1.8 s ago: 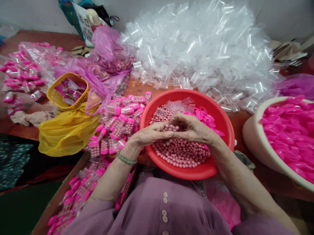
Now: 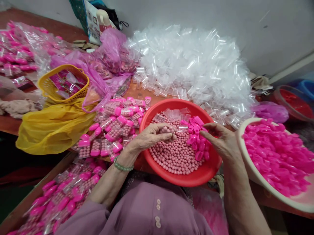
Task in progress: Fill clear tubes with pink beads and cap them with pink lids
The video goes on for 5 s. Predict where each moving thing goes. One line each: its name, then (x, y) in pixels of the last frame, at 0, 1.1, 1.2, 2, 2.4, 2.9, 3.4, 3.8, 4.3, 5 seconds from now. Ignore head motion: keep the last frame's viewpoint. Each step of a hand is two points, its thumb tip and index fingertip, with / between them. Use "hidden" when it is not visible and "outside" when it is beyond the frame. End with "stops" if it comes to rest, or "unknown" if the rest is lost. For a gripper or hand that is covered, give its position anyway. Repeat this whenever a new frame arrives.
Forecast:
clear tube of pink beads: (168, 133) (168, 136) (167, 135) (164, 126) (159, 121) (159, 119) (164, 128) (163, 127) (163, 127) (162, 132)
pink plastic lid: hidden (172, 123) (173, 121) (172, 134) (171, 125) (168, 123) (168, 120) (167, 119) (166, 120) (163, 121)
left hand: (175, 135)/(175, 135) (173, 138)/(174, 139) (173, 137)/(174, 139) (176, 134)/(170, 126) (172, 127)/(165, 119) (169, 121)/(166, 119) (174, 133)/(174, 132) (174, 130)/(172, 131) (171, 129)/(168, 130) (167, 128)/(166, 134)
right hand: (199, 131)/(202, 126) (171, 132)/(173, 133) (173, 130)/(176, 134) (176, 126)/(172, 131) (168, 128)/(165, 117) (165, 128)/(164, 121) (170, 120)/(166, 113) (170, 120)/(167, 113) (159, 134)/(162, 113) (159, 135)/(162, 114)

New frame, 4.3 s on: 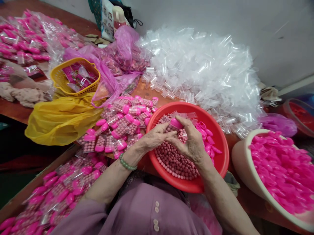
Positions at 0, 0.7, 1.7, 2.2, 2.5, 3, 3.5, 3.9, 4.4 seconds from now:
left hand: (181, 133)/(177, 134) (179, 132)/(176, 138) (114, 124)/(111, 124) (169, 122)/(169, 125) (169, 123)/(169, 124) (176, 144)/(177, 121) (167, 124)/(168, 112) (172, 138)/(172, 119) (179, 142)/(178, 135)

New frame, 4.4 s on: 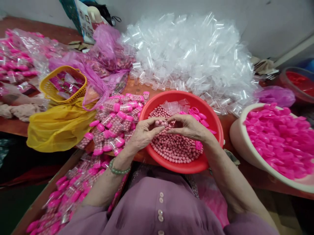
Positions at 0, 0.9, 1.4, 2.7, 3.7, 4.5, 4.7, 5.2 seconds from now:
clear tube of pink beads: (161, 124) (162, 128) (165, 122) (171, 133) (174, 133) (170, 130) stops
pink plastic lid: hidden hidden (181, 130) (180, 130) (175, 121) (174, 123) (171, 124) (170, 123)
left hand: (167, 128)/(167, 122) (169, 130)/(168, 126) (172, 127)/(172, 122) (178, 136)/(175, 132) (179, 137)/(179, 136) (177, 132)/(177, 130) (177, 134)/(177, 133) (176, 131)/(175, 132)
right hand: (167, 132)/(165, 125) (177, 131)/(176, 122) (183, 131)/(178, 129) (175, 137)/(174, 121) (175, 120)/(172, 119) (174, 122)/(173, 118) (173, 122)/(171, 120) (172, 122)/(171, 121)

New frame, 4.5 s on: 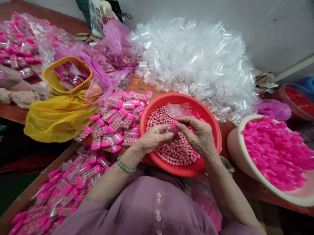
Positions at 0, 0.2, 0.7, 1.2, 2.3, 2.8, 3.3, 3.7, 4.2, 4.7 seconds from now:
clear tube of pink beads: (171, 132) (171, 133) (170, 133) (169, 133) (162, 139) hidden hidden hidden hidden hidden
pink plastic lid: (176, 125) (173, 126) (172, 125) (169, 123) (162, 130) hidden hidden hidden hidden hidden
clear tube of pink beads: hidden hidden hidden hidden hidden (174, 114) (171, 116) (171, 122) (168, 123) (163, 125)
left hand: (178, 134)/(178, 133) (179, 136)/(178, 136) (178, 134)/(176, 135) (173, 130)/(174, 132) (162, 125)/(166, 129) (126, 110)/(130, 114) (160, 123)/(160, 116) (159, 125)/(161, 116) (158, 123)/(161, 117) (162, 128)/(164, 115)
right hand: (177, 124)/(175, 121) (175, 124)/(174, 122) (174, 124)/(173, 123) (164, 136)/(169, 116) (158, 140)/(161, 124) (176, 117)/(174, 114) (171, 118)/(170, 116) (171, 126)/(169, 121) (166, 137)/(159, 136) (162, 135)/(158, 122)

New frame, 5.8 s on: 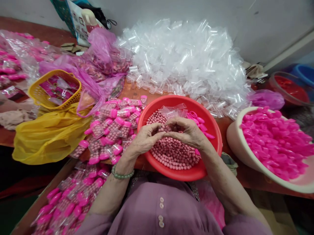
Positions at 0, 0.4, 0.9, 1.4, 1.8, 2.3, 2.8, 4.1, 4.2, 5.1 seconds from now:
clear tube of pink beads: (164, 129) (163, 130) (165, 128) (163, 126) (168, 136) (168, 141) (166, 144) (158, 135) (158, 134) (162, 138)
pink plastic lid: hidden hidden (182, 122) (181, 121) (183, 115) (171, 133) (176, 132) (170, 130) (169, 130) (164, 129)
left hand: (168, 133)/(167, 133) (167, 133)/(166, 132) (171, 132)/(171, 130) (172, 130)/(171, 126) (176, 139)/(173, 135) (177, 147)/(175, 137) (174, 149)/(173, 143) (175, 138)/(173, 131) (174, 135)/(171, 127) (178, 142)/(171, 140)
right hand: (165, 135)/(165, 129) (172, 128)/(178, 126) (186, 124)/(182, 122) (183, 123)/(181, 120) (180, 119)/(179, 117) (174, 136)/(167, 129) (179, 136)/(174, 132) (171, 133)/(172, 128) (171, 133)/(170, 128) (166, 131)/(165, 126)

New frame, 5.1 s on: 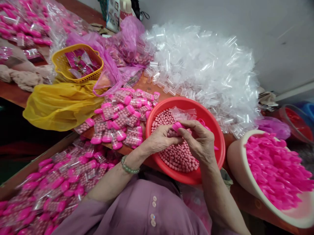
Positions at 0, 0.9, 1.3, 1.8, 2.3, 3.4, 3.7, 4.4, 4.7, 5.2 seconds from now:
clear tube of pink beads: (173, 134) (172, 137) (173, 141) hidden hidden hidden hidden hidden hidden hidden
clear tube of pink beads: hidden hidden hidden hidden hidden hidden (171, 135) (178, 128) (178, 128) (174, 126)
left hand: (190, 142)/(181, 139) (188, 140)/(180, 141) (185, 142)/(177, 144) (159, 134)/(161, 128) (118, 108)/(122, 105) (165, 130)/(168, 128) (166, 129)/(170, 120) (181, 132)/(182, 129) (182, 134)/(180, 132) (180, 132)/(177, 125)
right hand: (179, 129)/(179, 124) (166, 142)/(171, 120) (168, 140)/(170, 121) (165, 143)/(163, 131) (194, 132)/(187, 127) (176, 144)/(168, 142) (170, 143)/(165, 132) (180, 136)/(174, 124) (184, 135)/(180, 123) (190, 127)/(188, 119)

